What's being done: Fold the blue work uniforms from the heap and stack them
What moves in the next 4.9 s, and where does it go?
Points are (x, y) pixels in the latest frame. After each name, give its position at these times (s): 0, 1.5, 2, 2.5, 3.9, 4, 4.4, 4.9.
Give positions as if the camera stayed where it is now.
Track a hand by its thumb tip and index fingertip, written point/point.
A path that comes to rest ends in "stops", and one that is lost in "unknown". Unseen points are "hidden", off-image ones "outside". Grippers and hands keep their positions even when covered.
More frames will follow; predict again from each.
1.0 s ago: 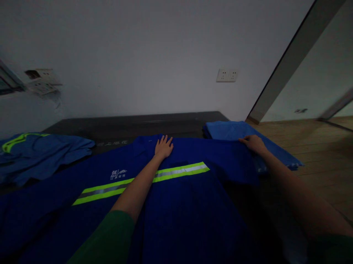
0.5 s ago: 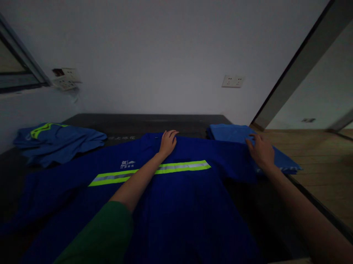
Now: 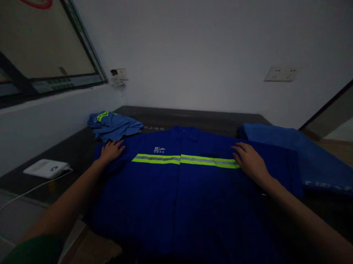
dark blue work shirt with reflective stripes: (176, 187) (181, 192) (179, 196) (181, 189) stops

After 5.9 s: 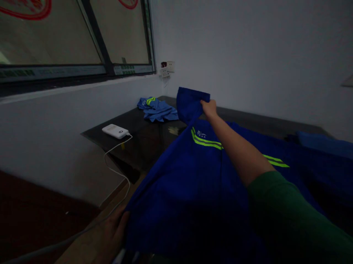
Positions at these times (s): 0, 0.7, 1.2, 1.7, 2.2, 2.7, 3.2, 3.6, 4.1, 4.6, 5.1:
dark blue work shirt with reflective stripes: (212, 180) (233, 182) (229, 174) (228, 176) (233, 179) (235, 172) (231, 170) (229, 175) (227, 176) (230, 176) (234, 175)
left hand: (131, 211)/(134, 207) (190, 241)/(208, 222) (193, 245)/(206, 224) unknown
right hand: (200, 103)/(199, 105) (243, 142)/(246, 137) (237, 133)/(239, 139) (238, 131)/(240, 120) (258, 141)/(258, 141) (255, 150)/(254, 145) (258, 156)/(252, 151) (262, 161)/(255, 157) (253, 145)/(254, 145) (247, 135)/(247, 133) (207, 135)/(206, 132)

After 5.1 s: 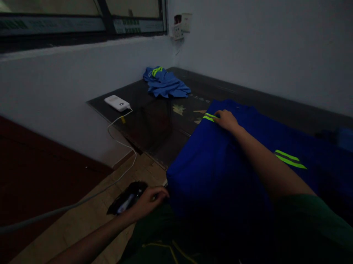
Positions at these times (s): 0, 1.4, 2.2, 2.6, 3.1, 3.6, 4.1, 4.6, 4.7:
dark blue work shirt with reflective stripes: (234, 165) (234, 166) (226, 159) (225, 157) (221, 156) (229, 155) (232, 163) stops
right hand: (214, 119)/(214, 115) (216, 107)/(221, 105) (221, 100)/(223, 98) (214, 99)/(218, 100) (217, 96)/(220, 96) (205, 110)/(210, 106) (216, 112)/(216, 107) (243, 154)/(245, 143) (244, 154)/(244, 143)

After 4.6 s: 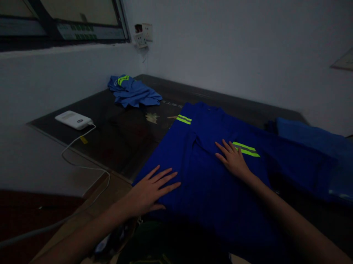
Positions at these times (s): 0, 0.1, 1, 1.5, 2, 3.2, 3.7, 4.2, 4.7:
dark blue work shirt with reflective stripes: (210, 163) (210, 163) (205, 159) (206, 159) (206, 157) (207, 157) (208, 157) (208, 157) (211, 155)
left hand: (163, 206)/(181, 184) (167, 209)/(183, 186) (196, 117)/(196, 112) (197, 114)/(199, 113) (195, 136)/(195, 136) (196, 136)/(195, 135) (196, 136)/(196, 134) (199, 139)/(198, 137) (196, 128)/(199, 121)
right hand: (215, 153)/(215, 143) (216, 153)/(215, 143) (198, 141)/(196, 138) (200, 140)/(197, 140) (198, 137)/(197, 139) (200, 135)/(197, 137) (198, 139)/(197, 139) (200, 153)/(198, 144) (204, 141)/(202, 141)

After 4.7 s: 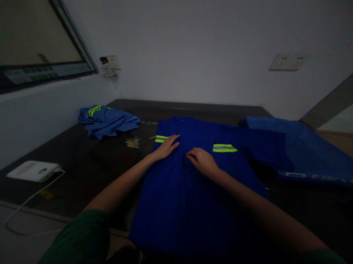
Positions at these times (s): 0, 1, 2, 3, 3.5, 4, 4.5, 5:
dark blue work shirt with reflective stripes: (196, 172) (194, 170) (194, 170) (194, 170) (194, 170) (194, 170) (195, 180) (197, 194)
left hand: (178, 144)/(179, 136) (172, 127)/(169, 122) (170, 137)/(173, 133) (170, 130)/(168, 126) (168, 127)/(165, 123) (224, 140)/(229, 131) (270, 152)/(271, 147) (198, 117)/(199, 104)
right hand: (187, 157)/(186, 157) (174, 156)/(174, 148) (168, 163)/(169, 151) (166, 156)/(167, 146) (167, 160)/(168, 149) (270, 263)/(254, 248) outside outside

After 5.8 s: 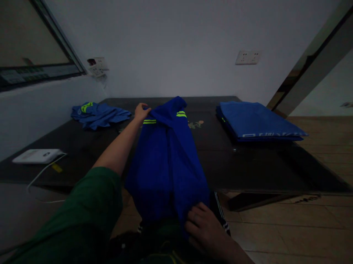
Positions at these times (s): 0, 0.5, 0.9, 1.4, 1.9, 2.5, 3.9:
left hand: (150, 108)/(147, 105) (175, 136)/(171, 136) (176, 134)/(176, 135) (174, 131)/(172, 134) (169, 131)/(169, 135) (182, 217)/(183, 227) (173, 206)/(169, 222)
right hand: (186, 235)/(189, 232) (210, 200)/(212, 214) (192, 133)/(196, 135) (191, 130)/(192, 132) (185, 128)/(186, 125) (170, 128)/(170, 128) (160, 133)/(167, 133)

